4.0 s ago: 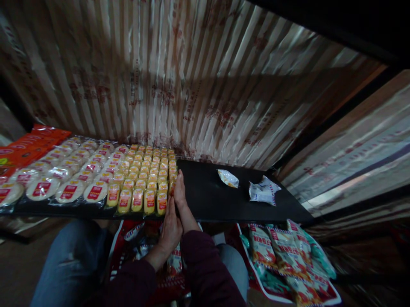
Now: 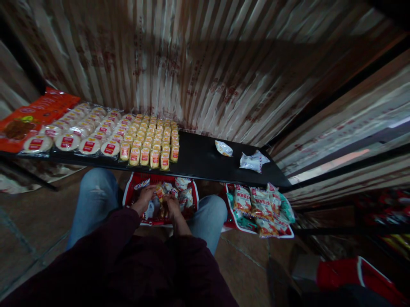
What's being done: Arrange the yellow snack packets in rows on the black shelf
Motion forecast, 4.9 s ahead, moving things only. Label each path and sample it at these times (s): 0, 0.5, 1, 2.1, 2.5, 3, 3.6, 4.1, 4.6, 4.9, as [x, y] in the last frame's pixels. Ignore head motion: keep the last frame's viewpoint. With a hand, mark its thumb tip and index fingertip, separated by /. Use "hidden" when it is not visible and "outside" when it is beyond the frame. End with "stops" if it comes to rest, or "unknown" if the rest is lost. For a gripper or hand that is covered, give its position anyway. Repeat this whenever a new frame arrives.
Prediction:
yellow snack packet: [160, 193] [160, 198] [157, 194] [167, 197] [174, 195] [179, 193] [181, 188] [181, 175] [181, 165] [178, 160]
left hand: [158, 190]/[157, 188] [159, 194]/[157, 191] [156, 193]/[155, 190] [165, 195]/[163, 193] [171, 192]/[171, 189] [175, 192]/[177, 186] [176, 188]/[179, 181] [175, 181]/[178, 173] [174, 177]/[180, 166] [173, 178]/[181, 167]

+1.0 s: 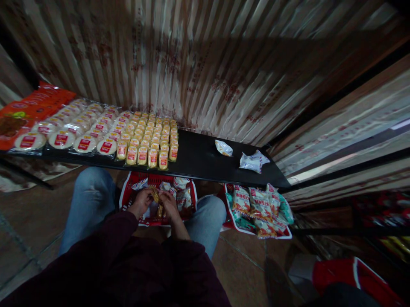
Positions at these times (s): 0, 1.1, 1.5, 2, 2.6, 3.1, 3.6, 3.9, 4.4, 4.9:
yellow snack packet: [154, 194] [165, 197] [172, 196] [177, 194] [179, 188] [179, 176] [179, 165] [177, 160] [174, 156] [174, 156]
left hand: [154, 193]/[153, 190] [163, 196]/[161, 194] [169, 192]/[169, 189] [174, 192]/[176, 187] [174, 189]/[178, 181] [173, 182]/[176, 173] [173, 178]/[178, 166] [171, 178]/[179, 167] [169, 173]/[177, 162] [170, 172]/[177, 162]

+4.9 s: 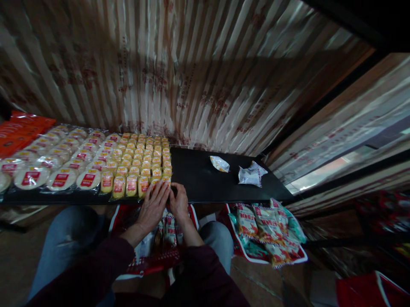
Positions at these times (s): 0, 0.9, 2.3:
left hand: [163, 201]/[171, 188] [167, 198]/[171, 186] [168, 194]/[172, 185]
right hand: [171, 189]/[169, 185] [180, 177]/[176, 174] [178, 160]/[171, 159]

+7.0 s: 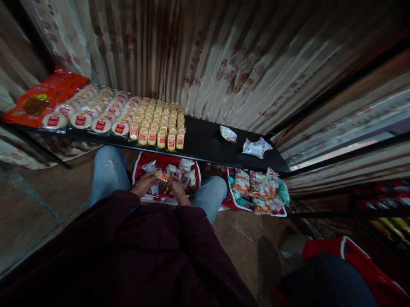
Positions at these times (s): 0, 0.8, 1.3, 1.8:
right hand: [168, 177]/[169, 178] [162, 183]/[163, 181] [163, 181]/[163, 178] unknown

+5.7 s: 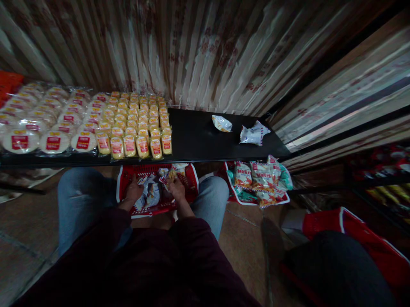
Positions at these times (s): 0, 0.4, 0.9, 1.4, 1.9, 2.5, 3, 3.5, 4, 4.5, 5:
yellow snack packet: [171, 176] [153, 182] [162, 174] [153, 176] [153, 180] [147, 183] [145, 184] [141, 186] [145, 184] [145, 185] [147, 187]
white and orange snack bag: hidden [170, 186] [151, 195] [150, 199] stops
left hand: [142, 186]/[140, 177] [143, 191]/[145, 188] [144, 193]/[146, 189] [148, 180]/[149, 178] [149, 182]/[147, 179] [143, 184]/[143, 183] [141, 185]/[142, 184] [137, 185]/[140, 183] [141, 188]/[141, 182] [142, 187]/[141, 181] [145, 189]/[145, 182]
right hand: [167, 179]/[169, 181] [150, 186]/[154, 186] [159, 182]/[161, 179] [151, 181]/[151, 181] [152, 186]/[154, 176] [151, 189]/[152, 181] [151, 190]/[150, 185] [150, 189]/[148, 185] [152, 190]/[153, 182] [153, 190]/[154, 187] [152, 191]/[153, 190]

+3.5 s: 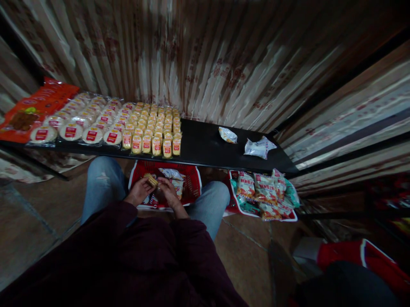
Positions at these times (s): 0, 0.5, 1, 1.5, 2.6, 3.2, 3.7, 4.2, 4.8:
yellow snack packet: [151, 180] [155, 179] [155, 179] [156, 181] [159, 182] [159, 181] [160, 180] [172, 175] [193, 160]
left hand: [148, 179]/[151, 177] [150, 182]/[151, 176] [151, 181]/[151, 176] [154, 182]/[155, 177] [158, 181]/[156, 177] [158, 181]/[157, 176] [160, 178]/[158, 175] [171, 173]/[170, 169] [191, 164]/[191, 160]
right hand: [158, 183]/[157, 180] [160, 185]/[162, 178] [161, 183]/[162, 182] [160, 185]/[161, 185] [161, 184]/[164, 182] [162, 182]/[164, 181] [163, 180]/[165, 179] [175, 176]/[177, 175] [196, 162]/[196, 162]

